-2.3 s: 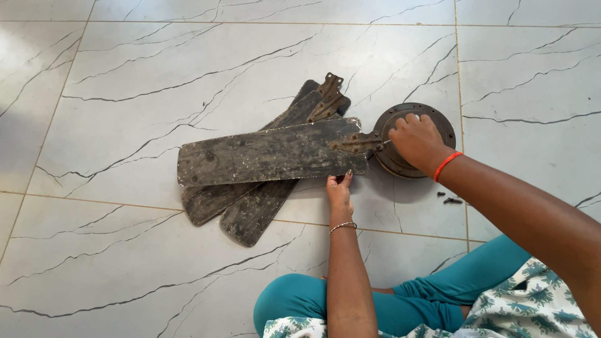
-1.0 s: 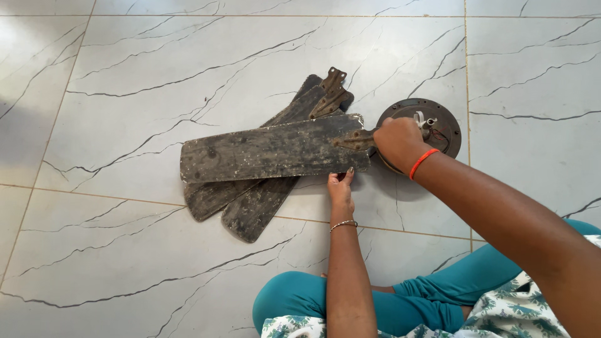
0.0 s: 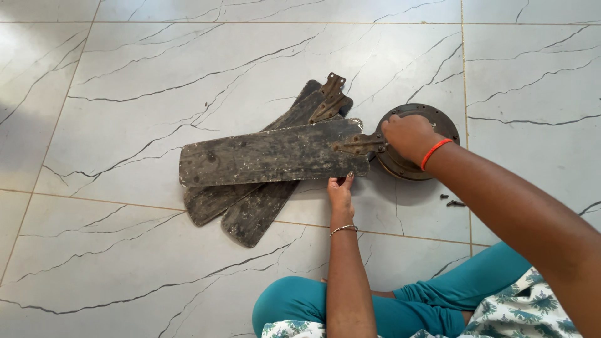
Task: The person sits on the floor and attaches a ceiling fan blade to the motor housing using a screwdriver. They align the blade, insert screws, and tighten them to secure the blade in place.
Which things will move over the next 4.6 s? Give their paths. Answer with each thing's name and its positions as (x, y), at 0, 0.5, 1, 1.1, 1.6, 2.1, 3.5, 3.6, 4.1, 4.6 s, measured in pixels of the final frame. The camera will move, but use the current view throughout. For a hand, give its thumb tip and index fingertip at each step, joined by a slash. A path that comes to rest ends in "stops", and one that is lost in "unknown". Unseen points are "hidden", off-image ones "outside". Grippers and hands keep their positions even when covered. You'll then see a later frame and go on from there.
right hand: (401, 137)/(396, 131) (395, 138)/(397, 139) (391, 143)/(390, 140) (391, 141)/(392, 142) (395, 140)/(393, 136) (391, 141)/(392, 142) (405, 142)/(400, 134) (407, 139)/(399, 134) (395, 138)/(399, 141) (393, 142)/(395, 144)

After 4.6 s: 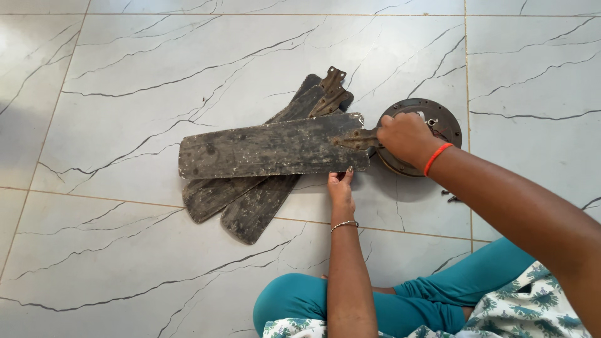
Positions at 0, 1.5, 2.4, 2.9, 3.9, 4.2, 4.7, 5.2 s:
right hand: (394, 137)/(396, 139) (399, 139)/(401, 140) (406, 135)/(399, 130) (400, 140)/(405, 141) (407, 131)/(404, 131) (395, 135)/(397, 137) (405, 132)/(398, 127) (399, 135)/(398, 132)

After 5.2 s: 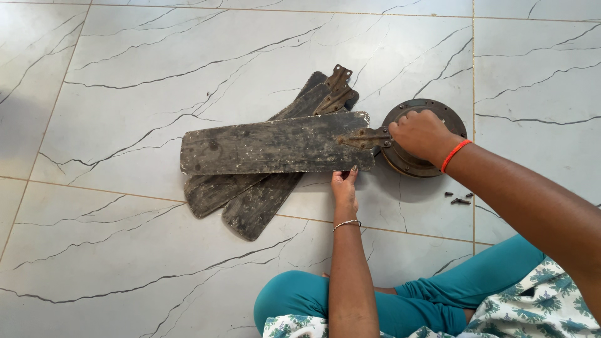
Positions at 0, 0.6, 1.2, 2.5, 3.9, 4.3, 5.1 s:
screwdriver with red cap: (394, 137) (393, 136) (377, 132) (359, 143) (370, 130) stops
dark paint-speckled fan blade: (277, 146) (276, 146) (274, 141) (289, 136) stops
left hand: (356, 168)/(350, 170) (354, 167)/(349, 170) (347, 170)/(348, 178) (345, 152)/(346, 143) (378, 129)/(365, 137) (384, 125)/(370, 115) (377, 132)/(375, 123)
right hand: (406, 135)/(404, 131) (401, 129)/(399, 129) (383, 139)/(382, 147) (388, 167)/(388, 146) (378, 179)/(380, 145) stops

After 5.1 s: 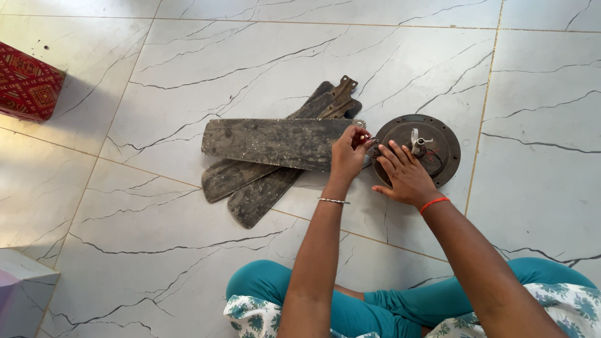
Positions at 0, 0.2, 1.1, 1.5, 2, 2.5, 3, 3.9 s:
left hand: (369, 142)/(367, 134) (367, 143)/(371, 136) (360, 130)/(352, 127) (361, 131)/(356, 128) (371, 132)/(361, 114) (365, 134)/(359, 122) (362, 127)/(359, 130) (372, 140)/(367, 138)

